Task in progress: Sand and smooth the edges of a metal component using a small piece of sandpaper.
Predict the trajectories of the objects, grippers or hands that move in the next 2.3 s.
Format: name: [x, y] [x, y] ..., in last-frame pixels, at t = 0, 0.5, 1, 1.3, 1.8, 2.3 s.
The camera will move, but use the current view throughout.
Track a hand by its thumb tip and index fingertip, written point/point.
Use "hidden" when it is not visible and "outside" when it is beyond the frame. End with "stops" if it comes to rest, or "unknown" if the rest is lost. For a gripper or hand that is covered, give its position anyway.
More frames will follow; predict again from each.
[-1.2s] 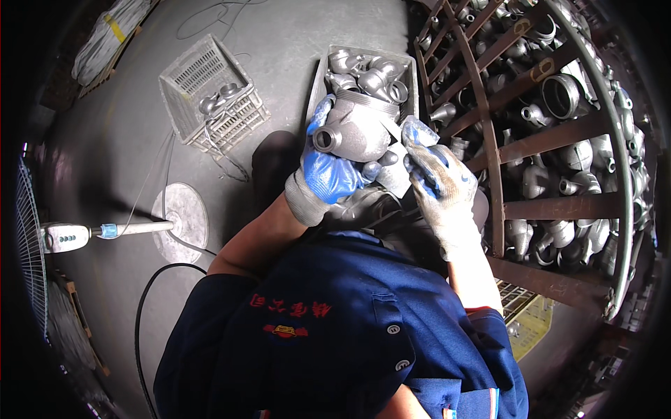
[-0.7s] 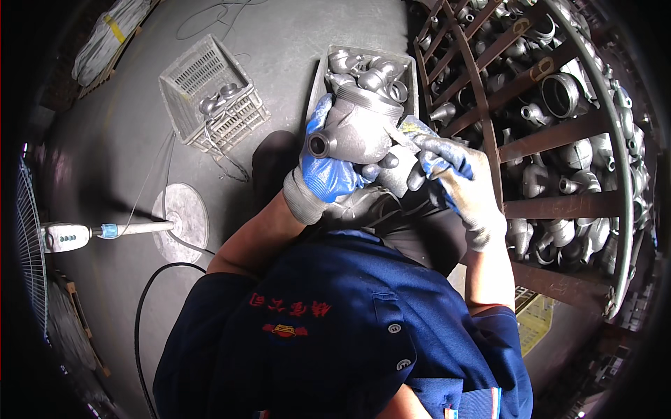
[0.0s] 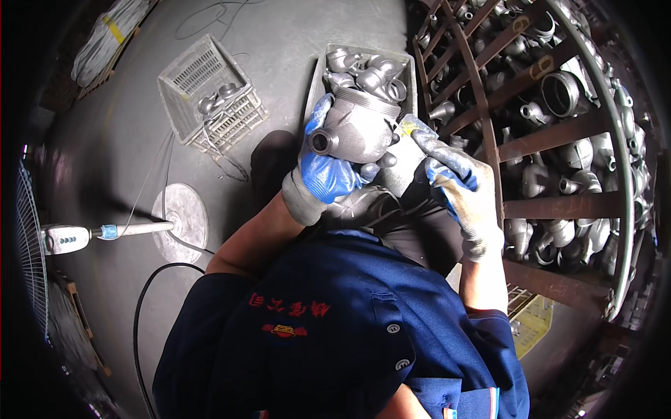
left hand: [323, 104]/[375, 108] [323, 104]/[384, 117] [325, 105]/[386, 120] [326, 104]/[387, 120] [327, 104]/[391, 121] [322, 104]/[384, 119]
right hand: [431, 174]/[425, 152] [420, 177]/[420, 154] [426, 171]/[425, 147] [427, 175]/[426, 153] [416, 175]/[419, 151] [420, 179]/[420, 152]

